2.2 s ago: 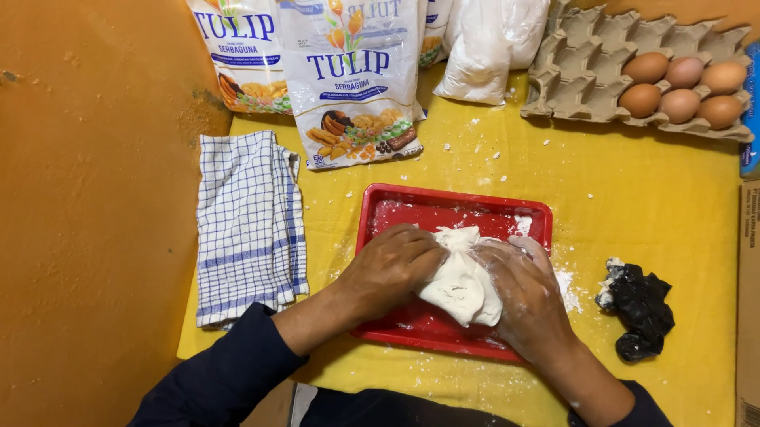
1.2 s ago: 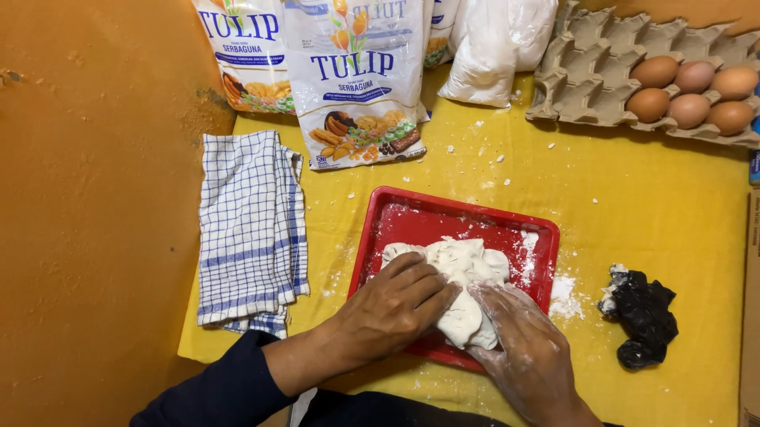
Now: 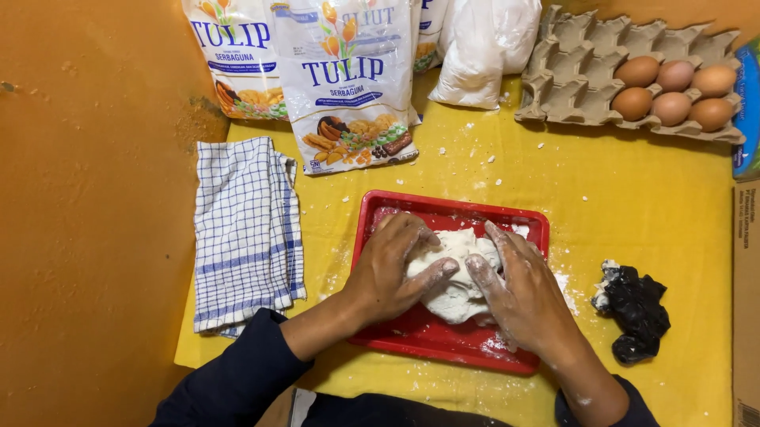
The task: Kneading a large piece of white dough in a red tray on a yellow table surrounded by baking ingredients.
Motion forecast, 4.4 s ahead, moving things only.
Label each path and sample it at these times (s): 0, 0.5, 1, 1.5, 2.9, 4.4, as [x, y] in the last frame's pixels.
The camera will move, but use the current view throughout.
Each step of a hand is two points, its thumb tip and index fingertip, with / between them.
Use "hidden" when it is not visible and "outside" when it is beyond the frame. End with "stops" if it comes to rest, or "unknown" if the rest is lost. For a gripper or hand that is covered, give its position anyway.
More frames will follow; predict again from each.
left hand: [448, 269]/[435, 248] [446, 314]/[424, 250] [457, 313]/[424, 266] [452, 289]/[446, 241] [447, 259]/[446, 242] [454, 271]/[440, 243]
right hand: [476, 265]/[490, 231] [463, 272]/[473, 237] [473, 263]/[465, 241] [474, 266]/[464, 237] [457, 271]/[465, 231] [465, 295]/[463, 246]

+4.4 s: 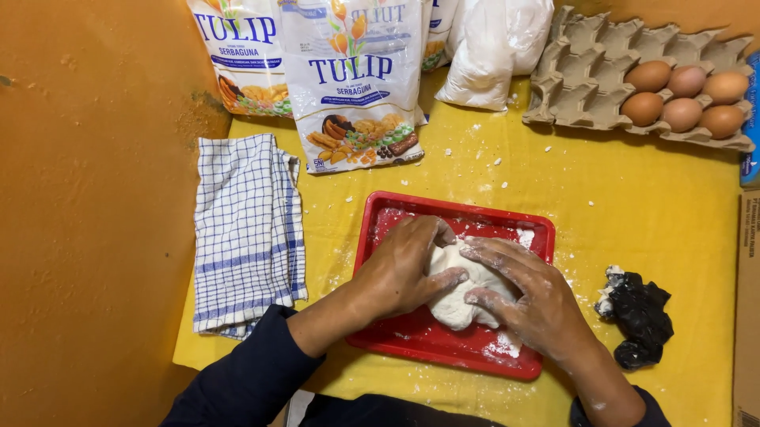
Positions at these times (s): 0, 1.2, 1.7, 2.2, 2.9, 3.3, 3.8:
white dough lump: [463, 282] [462, 287] [465, 275] [482, 291] [460, 317] [457, 310] [463, 285]
left hand: [460, 276]/[446, 247] [410, 301]/[435, 230] [420, 295]/[427, 215] [431, 273]/[440, 213] [433, 275]/[448, 253] [441, 386]/[454, 302] [456, 272]/[423, 288]
right hand: [470, 300]/[469, 250] [495, 339]/[501, 255] [514, 315]/[506, 241] [510, 346]/[539, 279] [469, 362]/[483, 321] [460, 350]/[468, 301] [464, 304]/[475, 271]

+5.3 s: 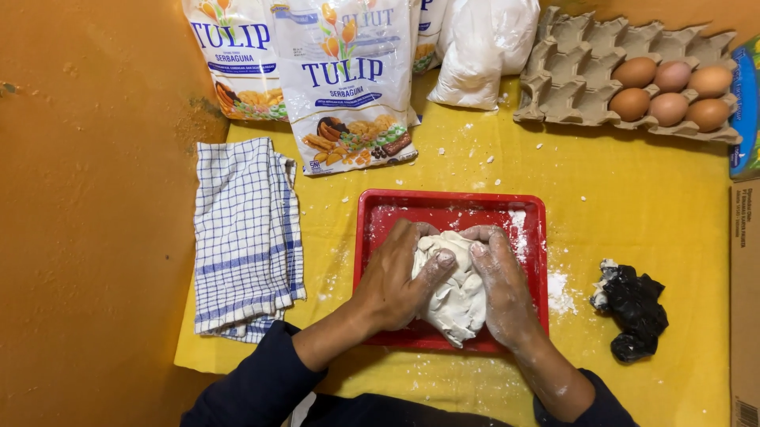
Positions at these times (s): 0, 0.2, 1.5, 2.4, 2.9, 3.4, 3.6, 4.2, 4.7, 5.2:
white dough lump: [454, 285] [456, 284] [451, 265] [443, 264] [444, 262] [448, 265] [449, 265] [446, 268] [437, 270] [442, 267]
left hand: [451, 257]/[437, 241] [426, 249]/[443, 235] [452, 243]/[439, 250] [432, 264]/[436, 233] [431, 253]/[433, 245] [438, 296]/[451, 258] [442, 296]/[452, 264] [430, 312]/[447, 257] [410, 282]/[424, 217] [432, 269]/[444, 224]
right hand: [466, 249]/[450, 237] [488, 246]/[463, 228] [473, 238]/[465, 255] [437, 282]/[460, 240] [442, 285]/[456, 241] [468, 283]/[468, 266] [465, 283]/[472, 283] [471, 285]/[465, 266] [478, 301]/[469, 277] [458, 276]/[461, 267]

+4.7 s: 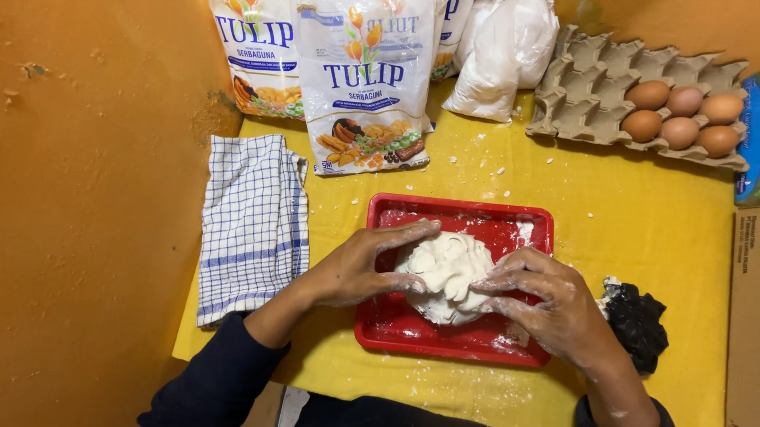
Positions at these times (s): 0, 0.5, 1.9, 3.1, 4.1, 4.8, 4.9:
white dough lump: [446, 276] [451, 273] [455, 278] stops
left hand: [420, 287]/[438, 222] [442, 275]/[456, 231] [431, 275]/[449, 234] [455, 355]/[457, 244] [436, 312]/[457, 256] [434, 285]/[452, 252] [445, 281]/[461, 256]
right hand: [485, 309]/[478, 285] [465, 284]/[469, 275] [464, 294]/[475, 238] [460, 329]/[474, 236] [480, 318]/[485, 232] [478, 311]/[492, 279] [469, 308]/[490, 289]

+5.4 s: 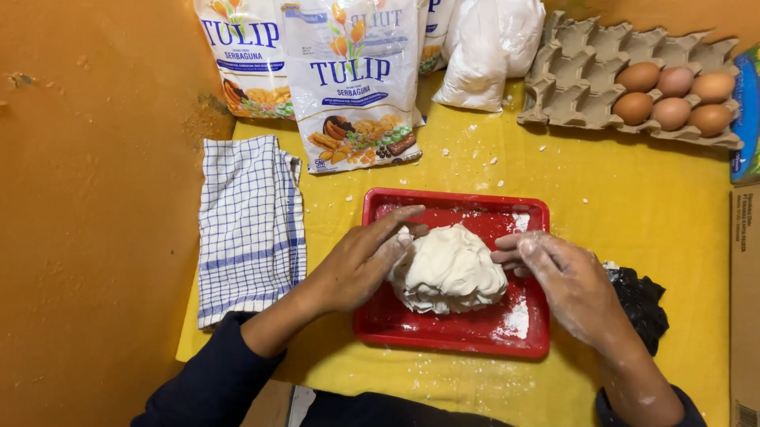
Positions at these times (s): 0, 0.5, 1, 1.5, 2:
white dough lump: [449, 270] [456, 266] [474, 272] [472, 277] [468, 282]
red plastic tray: [454, 272] [454, 272] [468, 249] [461, 252] [461, 252]
left hand: [404, 241]/[423, 207] [441, 239]/[434, 217] [448, 233]/[468, 222] [453, 255]/[469, 234] [420, 229]/[450, 242]
right hand: [524, 247]/[498, 247] [487, 233]/[489, 219] [510, 218]/[468, 213] [507, 234]/[460, 226] [533, 231]/[484, 226]

